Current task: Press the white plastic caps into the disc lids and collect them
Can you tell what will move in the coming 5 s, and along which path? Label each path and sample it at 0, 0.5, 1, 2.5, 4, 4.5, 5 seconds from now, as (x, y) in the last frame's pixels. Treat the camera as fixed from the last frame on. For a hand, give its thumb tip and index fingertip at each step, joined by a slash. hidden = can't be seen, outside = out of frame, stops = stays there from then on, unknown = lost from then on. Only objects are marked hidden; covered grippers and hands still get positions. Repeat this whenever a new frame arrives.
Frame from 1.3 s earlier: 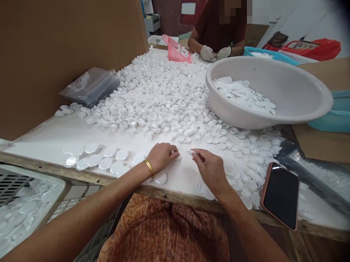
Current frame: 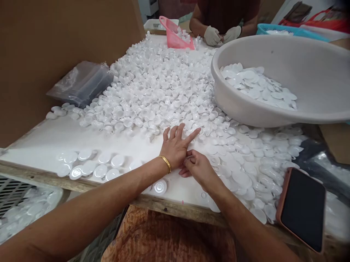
white disc lid: hidden hidden (216, 160) hidden (182, 151) (182, 152) hidden
left hand: (190, 147)/(199, 130) (190, 151)/(198, 136) (151, 144)/(152, 139) (188, 131)/(191, 122) (188, 131)/(192, 119) (186, 132)/(192, 119) (187, 136)/(198, 122)
right hand: (185, 161)/(183, 158) (181, 166)/(181, 161) (215, 163)/(214, 156) (182, 149)/(183, 150) (176, 158)/(176, 151) (178, 158)/(177, 152) (182, 153)/(179, 150)

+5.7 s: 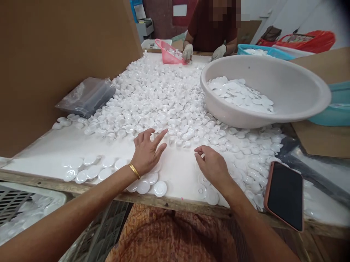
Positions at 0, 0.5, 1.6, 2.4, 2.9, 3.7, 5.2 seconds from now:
left hand: (166, 145)/(168, 133) (175, 156)/(180, 153) (184, 139)/(186, 134) (188, 138)/(203, 131) (188, 152)/(192, 139) (178, 154)/(180, 153) (186, 139)/(194, 127)
right hand: (200, 154)/(197, 152) (202, 165)/(202, 161) (182, 160)/(178, 158) (184, 162)/(182, 167) (205, 163)/(206, 158) (210, 155)/(207, 155) (182, 153)/(182, 152)

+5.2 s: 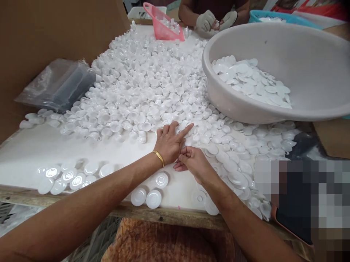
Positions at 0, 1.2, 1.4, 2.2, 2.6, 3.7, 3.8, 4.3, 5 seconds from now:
white disc lid: hidden (201, 155) (196, 151) hidden hidden hidden hidden hidden (179, 168)
left hand: (183, 139)/(192, 125) (181, 158)/(186, 153) (178, 157)/(183, 151) (193, 129)/(200, 125) (194, 132)/(202, 127) (204, 135)/(209, 121) (204, 134)/(209, 121) (190, 138)/(191, 124) (176, 172)/(181, 164)
right hand: (178, 156)/(178, 156) (208, 154)/(206, 154) (198, 149)/(199, 148) (190, 149)/(194, 148) (189, 151)/(191, 150) (193, 154)/(191, 151) (193, 154)/(190, 151) (184, 163)/(184, 162) (183, 174)/(178, 159)

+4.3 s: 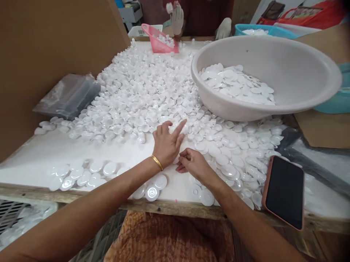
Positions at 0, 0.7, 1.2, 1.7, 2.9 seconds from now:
white disc lid: hidden (178, 153) (176, 164) (180, 177) (165, 154)
left hand: (183, 135)/(183, 123) (169, 163)/(173, 156) (152, 188)/(156, 179) (143, 215)/(148, 207) (135, 181)/(136, 185)
right hand: (180, 159)/(180, 158) (175, 164)/(169, 150) (159, 187)/(146, 178) (154, 209)/(134, 206) (141, 178)/(136, 165)

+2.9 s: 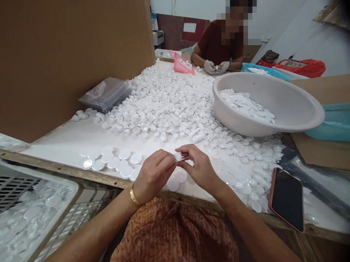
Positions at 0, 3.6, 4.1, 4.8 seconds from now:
translucent blue dustpan: (334, 122) hidden hidden (242, 140)
white disc lid: (178, 156) (192, 168) stops

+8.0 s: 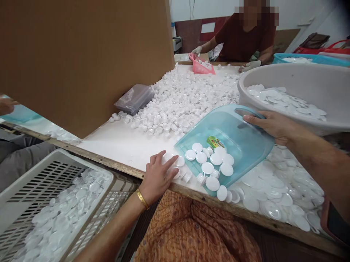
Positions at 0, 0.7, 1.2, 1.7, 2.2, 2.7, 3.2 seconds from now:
translucent blue dustpan: (225, 146) (222, 143) (218, 139) (211, 121) (212, 120) (221, 121) hidden
batch of assembled white lids: (205, 165) (210, 163) (216, 148) (207, 126) (209, 124) (212, 126) hidden
handful of white lids: hidden hidden (228, 191) (228, 191) (236, 191) (198, 170) (124, 168)
left hand: (175, 166)/(176, 154) (196, 177)/(193, 155) (208, 158)/(202, 140) (219, 157)/(224, 145) (238, 197)/(236, 189) (202, 169)/(203, 165) (120, 163)/(125, 158)
right hand: (244, 119)/(239, 117) (244, 116)/(242, 117) (246, 113)/(243, 115) (253, 119)/(245, 117) (260, 117)/(252, 114) (264, 120)/(256, 120) unknown

